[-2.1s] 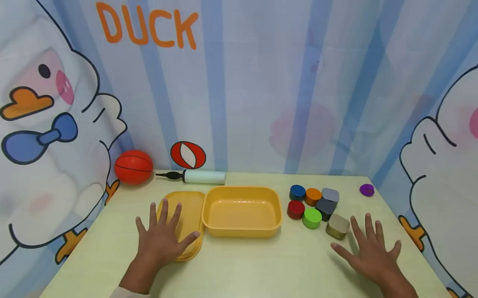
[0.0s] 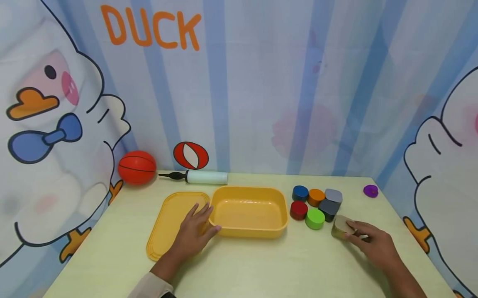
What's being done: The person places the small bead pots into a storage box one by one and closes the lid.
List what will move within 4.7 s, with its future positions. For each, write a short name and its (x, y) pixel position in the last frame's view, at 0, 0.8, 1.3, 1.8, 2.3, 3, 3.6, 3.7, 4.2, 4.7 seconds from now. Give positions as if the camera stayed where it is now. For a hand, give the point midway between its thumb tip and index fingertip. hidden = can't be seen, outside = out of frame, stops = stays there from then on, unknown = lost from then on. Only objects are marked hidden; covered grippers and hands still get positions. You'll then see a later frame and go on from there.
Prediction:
gold square bead pot: (342, 227) (330, 207) (313, 199) (294, 195) (270, 193) (249, 197) (235, 200) (234, 201) (231, 203) (229, 203)
right hand: (336, 222) (327, 205) (311, 197) (293, 193) (272, 191) (250, 194) (237, 197) (236, 197) (234, 197) (232, 198)

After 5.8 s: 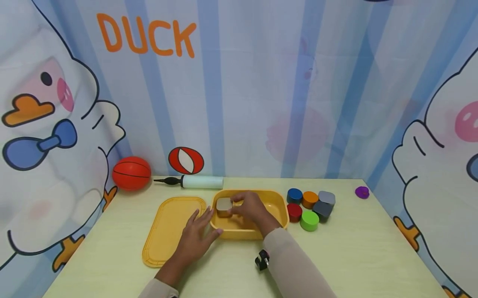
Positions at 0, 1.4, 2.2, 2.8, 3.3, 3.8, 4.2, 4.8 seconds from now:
right hand: (230, 200) (276, 192) (306, 196) (318, 201) (318, 203) (317, 205) (316, 206) (319, 202)

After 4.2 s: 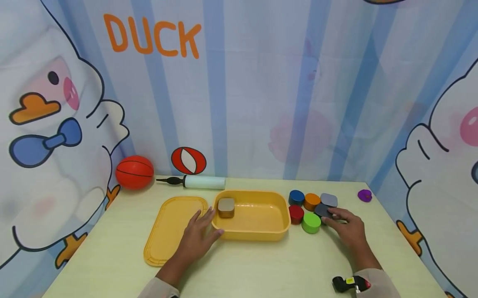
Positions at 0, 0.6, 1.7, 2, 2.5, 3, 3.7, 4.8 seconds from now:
dark grey square bead pot: (323, 213) (324, 209) (312, 194) (302, 191) (282, 191) (264, 195) (247, 205) (234, 218)
right hand: (318, 208) (321, 204) (308, 193) (299, 191) (282, 191) (266, 193) (248, 200) (235, 213)

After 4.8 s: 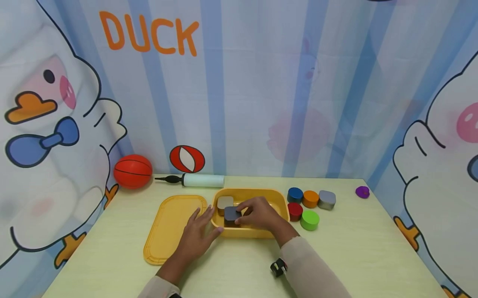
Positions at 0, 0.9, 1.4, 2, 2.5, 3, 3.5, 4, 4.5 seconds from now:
right hand: (235, 212) (234, 213) (230, 213) (236, 210) (249, 204) (266, 197) (292, 194) (310, 192) (319, 192)

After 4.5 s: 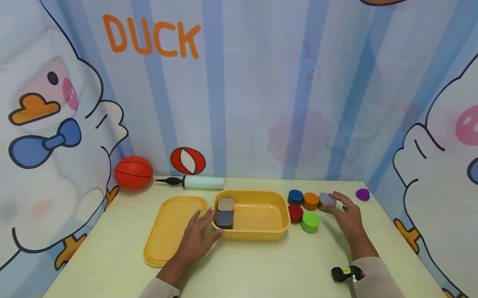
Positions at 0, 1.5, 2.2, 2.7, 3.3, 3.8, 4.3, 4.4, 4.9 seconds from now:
silver square bead pot: (327, 201) (328, 201) (329, 198) (328, 193) (309, 192) (286, 194) (270, 190) (268, 190) (257, 192)
right hand: (319, 195) (322, 198) (324, 195) (323, 191) (306, 192) (287, 194) (272, 191) (270, 190) (259, 191)

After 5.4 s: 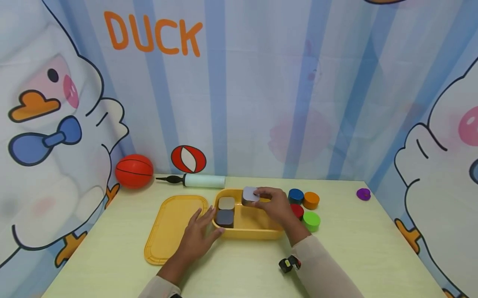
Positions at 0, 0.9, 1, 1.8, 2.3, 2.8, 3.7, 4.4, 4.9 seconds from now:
silver square bead pot: (251, 196) (244, 205) stops
right hand: (252, 194) (246, 201) (245, 201) (244, 201) (244, 201) (250, 195) (282, 193) (302, 202) (305, 210)

